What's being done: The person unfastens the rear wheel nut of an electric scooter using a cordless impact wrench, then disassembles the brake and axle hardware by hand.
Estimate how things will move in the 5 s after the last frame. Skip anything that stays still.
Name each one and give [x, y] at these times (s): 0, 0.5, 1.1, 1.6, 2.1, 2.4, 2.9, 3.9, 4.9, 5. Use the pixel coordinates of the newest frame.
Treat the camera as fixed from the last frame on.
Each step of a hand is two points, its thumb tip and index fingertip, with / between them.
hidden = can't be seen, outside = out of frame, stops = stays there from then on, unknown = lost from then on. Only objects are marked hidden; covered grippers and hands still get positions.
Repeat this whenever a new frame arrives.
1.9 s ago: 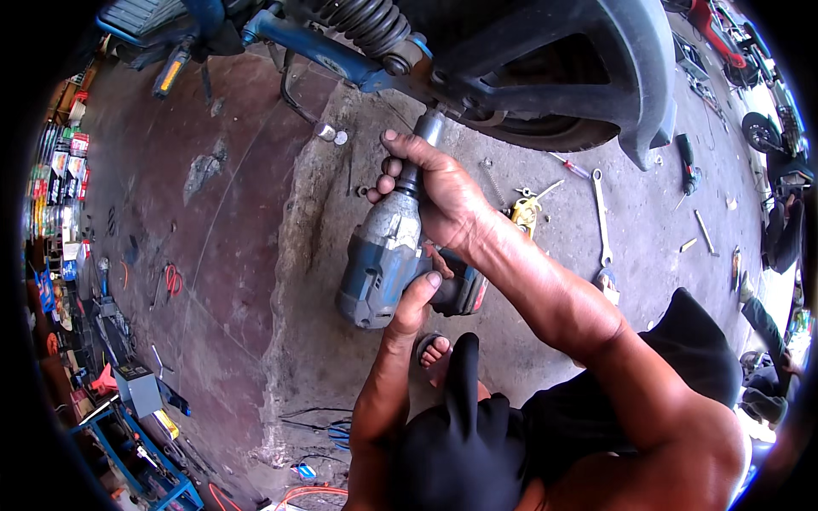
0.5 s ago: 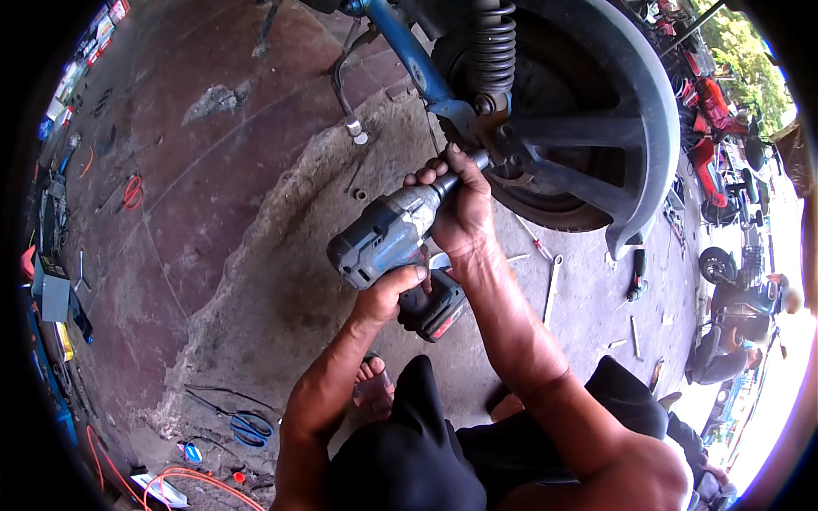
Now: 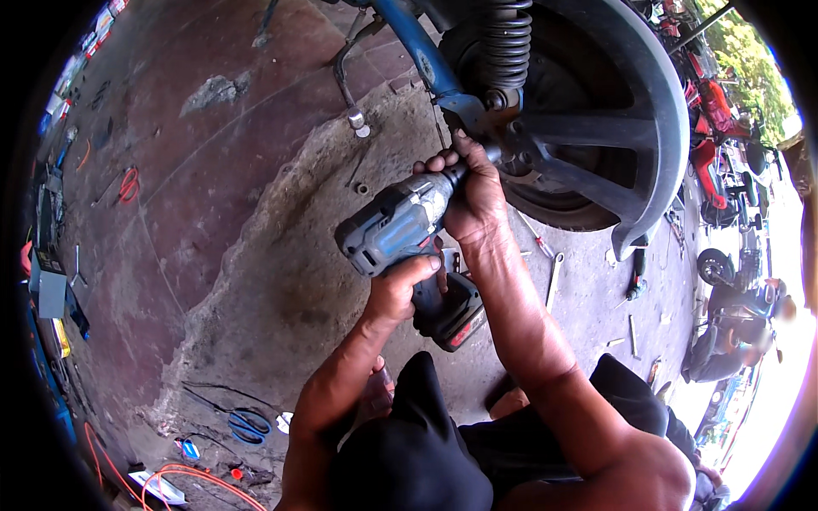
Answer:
blue cordless impact wrench: [399, 226] [399, 227] [394, 228] [392, 228] [347, 290] [360, 304] [366, 316] [268, 301] [292, 282] [292, 282]
silver deep socket: [487, 155] [487, 156] [485, 156] [482, 156] [420, 208] [412, 239] [411, 255] [290, 237] [319, 226] [319, 226]
steel axle nut: [362, 188] [362, 188] [362, 188] [362, 188] [362, 188] [362, 188] [362, 188] [375, 207] [478, 155] [479, 156]
left hand: [430, 260]/[435, 248] [431, 258]/[436, 249] [433, 258]/[435, 248] [431, 254]/[438, 241] [393, 316]/[403, 296] [380, 332]/[400, 318] [385, 346]/[395, 335] [287, 311]/[287, 310] [478, 165]/[472, 152] [481, 165]/[474, 151]
right hand: [462, 133]/[456, 157] [457, 132]/[455, 149] [454, 132]/[450, 159] [452, 132]/[446, 150] [390, 204]/[384, 217] [389, 241]/[383, 248] [397, 248]/[382, 257] [381, 197]/[369, 197] [472, 256]/[458, 260] [475, 266]/[460, 269]

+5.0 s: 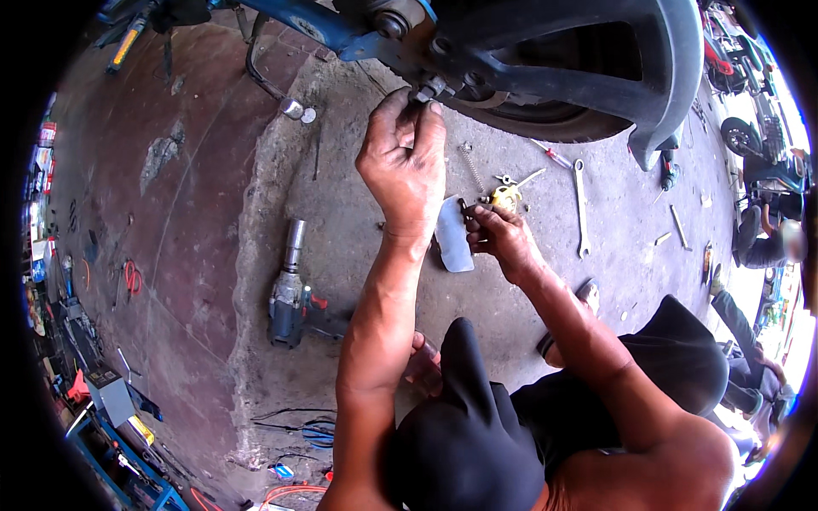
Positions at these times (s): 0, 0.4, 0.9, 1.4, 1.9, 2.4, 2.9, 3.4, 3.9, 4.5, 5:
right hand: [481, 209]/[468, 215] [468, 209]/[457, 215] [472, 214]/[461, 220] [467, 213]/[456, 219] [463, 216]/[453, 222] [458, 217]/[450, 221] [461, 219]/[449, 223] [460, 222]/[448, 225] [460, 214]/[447, 219] [440, 245]/[431, 237] [450, 236]/[443, 244]

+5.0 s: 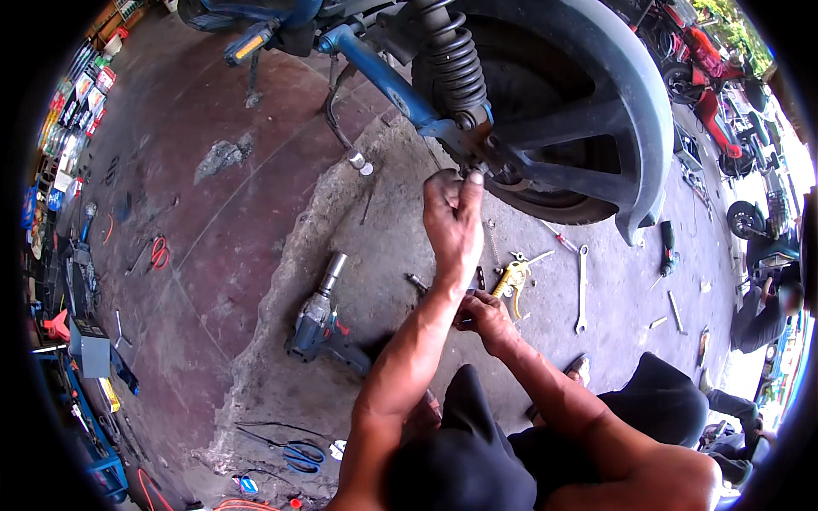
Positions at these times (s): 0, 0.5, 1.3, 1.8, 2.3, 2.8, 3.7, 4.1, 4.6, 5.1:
blue cordless impact wrench: [316, 328] [316, 328] [364, 303] [387, 279] [389, 273] [389, 269] [425, 334] [362, 338] [359, 340] [354, 338]
silver deep socket: [332, 271] [332, 271] [421, 211] [451, 181] [458, 175] [462, 172] [464, 274] [376, 275] stops
left hand: [481, 180]/[464, 171] [349, 356]/[324, 352] [403, 317]/[395, 292] [417, 296]/[407, 257] [416, 298]/[407, 249] [421, 304]/[414, 256] [450, 355]/[459, 345] [388, 343]/[399, 328] [387, 349]/[394, 332] [380, 346]/[387, 332]
right hand: [464, 295]/[456, 302] [450, 288]/[444, 297] [412, 198]/[404, 209] [441, 176]/[432, 184] [445, 170]/[435, 180] [435, 165]/[426, 176] [470, 266]/[465, 273] [445, 189]/[457, 173] [426, 180]/[437, 156] [528, 247]/[529, 245]

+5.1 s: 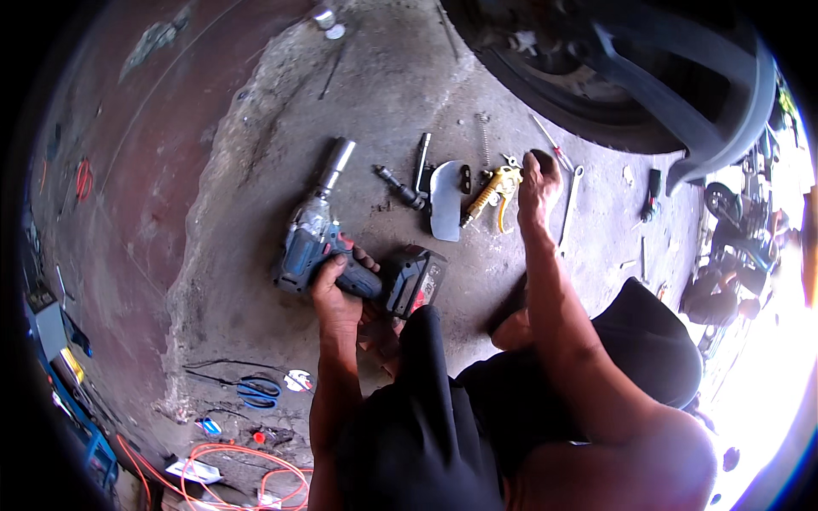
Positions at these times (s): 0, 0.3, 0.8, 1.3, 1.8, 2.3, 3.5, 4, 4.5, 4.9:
blue cordless impact wrench: [309, 248] [302, 252] [336, 284] [293, 276] [296, 275] [295, 254] [296, 254] [293, 254] [350, 242] [343, 231]
silver deep socket: [336, 164] [348, 168] [483, 151] [459, 146] [471, 155] stops
black socket adapter with bit: [401, 188] [401, 188] [401, 188] [401, 188] [401, 188] [400, 178] [480, 173] [426, 148] [404, 153] [394, 129]
left hand: [341, 257]/[350, 239] [334, 264]/[343, 242] [386, 309]/[392, 291] [322, 293]/[333, 262] [330, 289]/[341, 260] [336, 277]/[339, 270] [327, 305]/[316, 298] [328, 265]/[338, 249] [391, 265]/[382, 243] [391, 259]/[381, 219]
right hand: [529, 156]/[528, 154] [430, 178]/[432, 169] [454, 133]/[438, 144] [451, 153]/[455, 130] [407, 187]/[417, 166] [398, 196]/[403, 181] [476, 154]/[469, 161] [440, 122]/[429, 126] [414, 120]/[405, 127] [414, 93]/[398, 102]

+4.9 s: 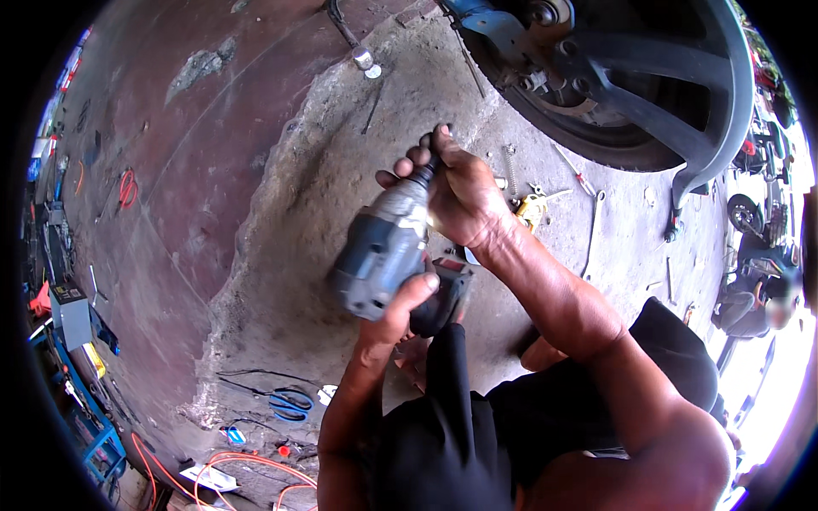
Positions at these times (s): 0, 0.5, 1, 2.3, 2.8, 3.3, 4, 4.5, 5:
blue cordless impact wrench: [385, 252] [353, 142] [352, 111] [358, 116] [357, 116] [351, 115] [352, 109] stops
black socket adapter with bit: [428, 162] [408, 60] [415, 40] [417, 47] [428, 46] [428, 44] [431, 42] [425, 40] [422, 39]
left hand: [427, 278]/[418, 243] [391, 168]/[416, 141] [390, 138]/[412, 114] [391, 140]/[415, 124] [392, 147]/[402, 122] [389, 149]/[399, 134] [390, 137]/[400, 124] stops
right hand: [444, 129]/[431, 138] [432, 44]/[402, 43] [445, 22]/[415, 20] [450, 28]/[430, 29] [478, 49]/[479, 37] [476, 43]/[470, 29] [486, 44]/[476, 21] [480, 41]/[471, 22] [479, 35]/[469, 17]

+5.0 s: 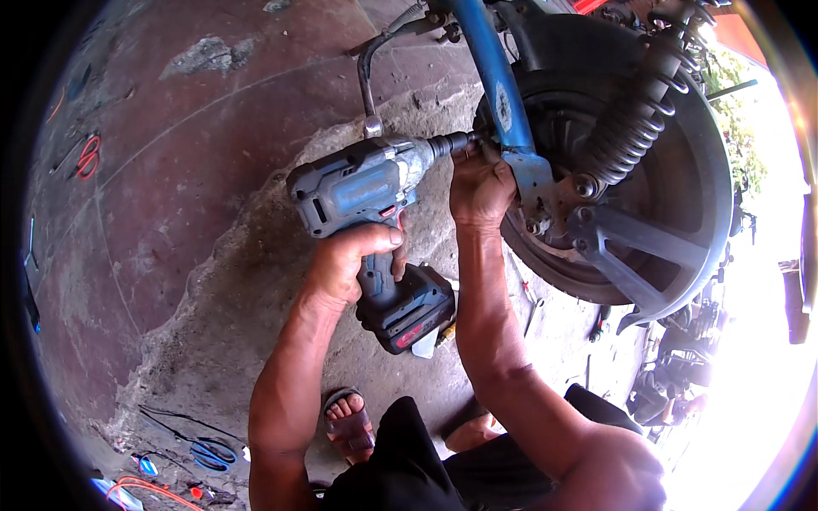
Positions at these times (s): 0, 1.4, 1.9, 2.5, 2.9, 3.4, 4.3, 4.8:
blue cordless impact wrench: [362, 189] [289, 250] [266, 307] [251, 290] [246, 294] [259, 292] stops
black socket adapter with bit: [454, 142] [390, 200] [386, 214] [389, 365] [403, 374] [403, 374] hidden hidden
left hand: [395, 236]/[403, 218] [320, 294]/[347, 255] [292, 340]/[309, 308] [268, 316]/[286, 300] [272, 316]/[265, 306] [274, 308]/[263, 313] [443, 149]/[444, 145] [426, 156]/[422, 157]
right hand: [494, 147]/[493, 126] [466, 145]/[458, 130] [403, 221]/[402, 201] [400, 366]/[393, 361] [463, 261]/[462, 250] [491, 206]/[491, 201] [452, 456]/[450, 448] [433, 303]/[430, 297]

